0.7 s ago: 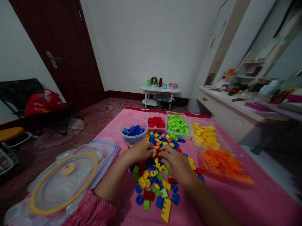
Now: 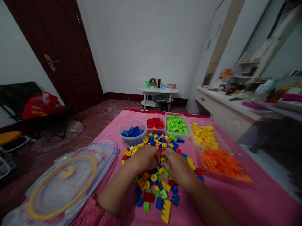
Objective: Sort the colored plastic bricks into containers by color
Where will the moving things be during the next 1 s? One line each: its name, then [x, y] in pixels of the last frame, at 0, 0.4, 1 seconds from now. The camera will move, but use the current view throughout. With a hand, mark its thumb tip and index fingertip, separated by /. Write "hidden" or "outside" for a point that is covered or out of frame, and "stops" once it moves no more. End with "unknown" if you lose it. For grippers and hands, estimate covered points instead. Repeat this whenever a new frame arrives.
left hand: [154, 164]/[159, 163] [152, 167]/[160, 164] [153, 151]/[155, 147]

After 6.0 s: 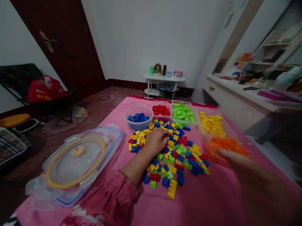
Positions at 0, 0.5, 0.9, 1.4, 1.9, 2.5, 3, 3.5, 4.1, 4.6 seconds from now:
pile of mixed plastic bricks: [169, 156] [168, 155] [163, 155] [161, 157] [160, 155] [164, 156] [167, 157] stops
left hand: [168, 138]/[170, 134] [168, 138]/[170, 135] [167, 134]/[170, 134] [158, 115]/[162, 119] [141, 135]/[138, 131] [156, 139]/[154, 133] [163, 135]/[166, 135] [162, 146]/[167, 144] [157, 143]/[162, 135] [156, 141]/[163, 136]

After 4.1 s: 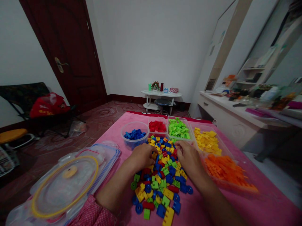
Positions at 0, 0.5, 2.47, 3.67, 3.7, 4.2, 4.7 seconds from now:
bunch of yellow bricks: hidden hidden hidden hidden hidden [174, 148] [192, 138]
left hand: [152, 163]/[158, 153] [151, 160]/[159, 155] [160, 112]/[162, 114] [163, 154]/[167, 151] [163, 154]/[167, 151] [175, 155]/[175, 146] [165, 142]/[162, 138]
right hand: [179, 149]/[174, 146] [164, 154]/[161, 154] [186, 138]/[182, 138] [188, 175]/[182, 170] [188, 175]/[182, 170] [176, 145]/[176, 144] [195, 136]/[194, 136]

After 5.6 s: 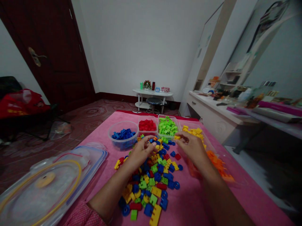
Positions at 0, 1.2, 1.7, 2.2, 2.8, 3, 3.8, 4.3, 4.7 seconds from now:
bunch of yellow bricks: hidden hidden hidden hidden [159, 157] [159, 158] [159, 144] [166, 146] [196, 129]
left hand: [156, 143]/[155, 138] [149, 150]/[155, 146] [143, 158]/[150, 151] [144, 155]/[146, 153] [150, 157]/[153, 154] [149, 156]/[153, 156] [154, 140]/[157, 139] [157, 145]/[160, 138] [149, 142]/[153, 139]
right hand: [177, 140]/[175, 135] [163, 158]/[156, 153] [161, 162]/[157, 158] [159, 164]/[157, 159] [161, 159]/[160, 154] [160, 160]/[159, 156] [160, 145]/[160, 143] [168, 141]/[166, 139] [194, 119]/[192, 122]

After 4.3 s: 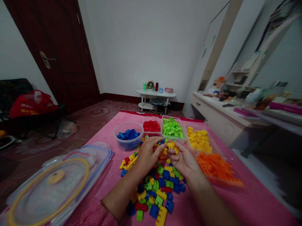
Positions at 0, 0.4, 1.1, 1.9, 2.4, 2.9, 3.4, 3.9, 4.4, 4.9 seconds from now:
bunch of yellow bricks: [172, 148] [202, 131] hidden hidden hidden hidden hidden hidden hidden hidden
bunch of blue bricks: hidden hidden hidden hidden hidden hidden [171, 150] [158, 148] [130, 133] hidden
left hand: [163, 146]/[165, 139] [154, 143]/[158, 141] [137, 137]/[139, 136] [137, 138]/[140, 136] [137, 138]/[139, 136] [160, 156]/[166, 146] [155, 154]/[159, 152] [157, 138]/[164, 144] [135, 130]/[132, 122] [143, 138]/[145, 137]
right hand: [173, 142]/[171, 141] [200, 121]/[198, 124] [139, 148]/[141, 143] [152, 146]/[154, 150] [169, 147]/[167, 143] [174, 151]/[167, 142] [171, 154]/[168, 144] [160, 149]/[158, 142] [160, 153]/[156, 149] [146, 170]/[141, 162]

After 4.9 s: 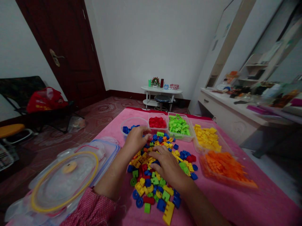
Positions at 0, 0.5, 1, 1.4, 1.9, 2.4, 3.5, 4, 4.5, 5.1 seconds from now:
bunch of red bricks: hidden hidden hidden hidden hidden hidden [165, 154] [165, 150] [165, 146] hidden
left hand: [150, 134]/[151, 132] [158, 143]/[160, 141] [160, 145]/[162, 144] [170, 155]/[173, 150] [159, 158]/[163, 158] [160, 156]/[165, 153] [157, 136]/[156, 133] [157, 139]/[158, 138] [163, 134]/[164, 138] [171, 148]/[168, 144]
right hand: [153, 165]/[148, 157] [187, 140]/[186, 137] [240, 131]/[221, 128] [193, 143]/[191, 138] [188, 155]/[182, 149] [172, 155]/[170, 153] [163, 154]/[158, 153] [150, 169]/[145, 167] [165, 150]/[163, 143] [192, 156]/[186, 152]

